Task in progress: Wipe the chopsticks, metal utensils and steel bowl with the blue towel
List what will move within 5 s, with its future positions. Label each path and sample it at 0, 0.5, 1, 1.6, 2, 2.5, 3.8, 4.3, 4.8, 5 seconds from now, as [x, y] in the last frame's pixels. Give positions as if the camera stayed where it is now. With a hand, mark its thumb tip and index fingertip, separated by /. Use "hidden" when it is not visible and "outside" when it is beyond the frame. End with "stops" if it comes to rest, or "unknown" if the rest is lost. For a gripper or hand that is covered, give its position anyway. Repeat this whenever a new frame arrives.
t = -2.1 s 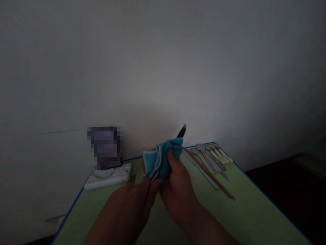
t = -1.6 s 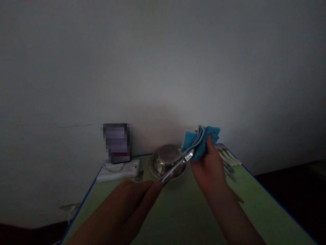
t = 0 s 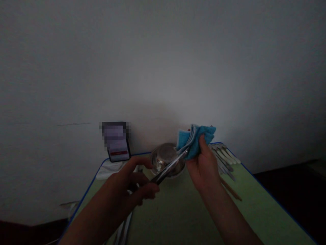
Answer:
blue towel: [196, 141] [167, 156] [169, 187] [203, 149] [201, 152] [169, 185] [185, 174] [170, 185] [186, 176] [185, 177]
steel table knife: hidden [168, 151] [134, 174] [148, 161] [155, 164] [156, 181] [164, 178] [157, 181] [155, 180] [158, 181]
left hand: [155, 187]/[150, 172] [151, 163]/[139, 156] [137, 156]/[111, 131] [126, 158]/[119, 145] [133, 168]/[134, 166] [152, 173]/[154, 173] [138, 170]/[142, 167] [151, 178]/[151, 176] [128, 164]/[131, 165] [132, 173]/[135, 178]
right hand: [203, 134]/[198, 131] [170, 147]/[163, 148] [172, 192]/[162, 190] [200, 149]/[196, 149] [198, 159]/[194, 157] [169, 190]/[171, 184] [187, 183]/[189, 179] [169, 192]/[174, 188] [187, 184]/[189, 181] [184, 185]/[187, 183]

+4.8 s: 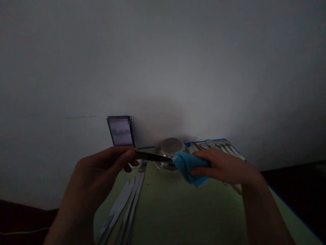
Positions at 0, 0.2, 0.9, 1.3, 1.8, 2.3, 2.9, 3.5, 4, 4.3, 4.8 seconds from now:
blue towel: [191, 168] [189, 169] [177, 181] [188, 205] [201, 203] [201, 203] [201, 203] [201, 203] [181, 189] [177, 191] [177, 191]
steel table knife: [167, 159] [168, 164] [153, 166] [115, 177] [221, 190] [220, 174] [211, 163] [210, 169] stops
steel table knife: [114, 212] [114, 212] [114, 212] [114, 212] [114, 212] [114, 212] [114, 212] [114, 212] [114, 212] [114, 212] [107, 235]
left hand: [135, 153]/[137, 155] [138, 162]/[141, 167] [132, 150]/[134, 154] [83, 150]/[90, 149] [186, 149]/[189, 152] [184, 165]/[191, 155] [196, 184]/[199, 176] [189, 195]/[195, 185] [138, 184]/[136, 187] [127, 195]/[122, 197] [131, 197]/[127, 195]
right hand: [191, 175]/[194, 173] [189, 176]/[191, 174] [177, 186]/[180, 185] [194, 221]/[187, 187] [221, 199]/[205, 193] [226, 179]/[215, 170] [214, 174]/[206, 165] [209, 169]/[203, 161] [193, 194]/[187, 184] [196, 194]/[185, 185] [194, 194]/[185, 182]

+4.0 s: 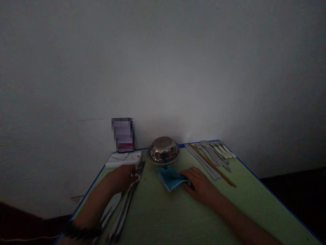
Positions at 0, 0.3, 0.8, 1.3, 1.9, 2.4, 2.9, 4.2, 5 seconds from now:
blue towel: [172, 178] [168, 180] [168, 180] [168, 180] [177, 181] [177, 181] [183, 178] [190, 176] [195, 169]
steel table knife: [108, 214] [108, 214] [106, 221] [106, 209] [145, 182] [137, 172] [143, 165] [171, 165] [172, 168]
left hand: [135, 176]/[134, 178] [126, 187]/[121, 189] [129, 188]/[125, 188] [128, 178]/[125, 179] [152, 161]/[150, 164] [145, 158]/[137, 164] [149, 156]/[145, 158] [169, 175]/[168, 182] [168, 175]/[168, 182]
right hand: [184, 184]/[179, 176] [186, 183]/[176, 175] [185, 184]/[176, 173] [184, 184]/[176, 173] [193, 180]/[185, 176] [193, 181]/[185, 175] [197, 172]/[191, 169] [201, 171]/[198, 163] [212, 155]/[210, 155]

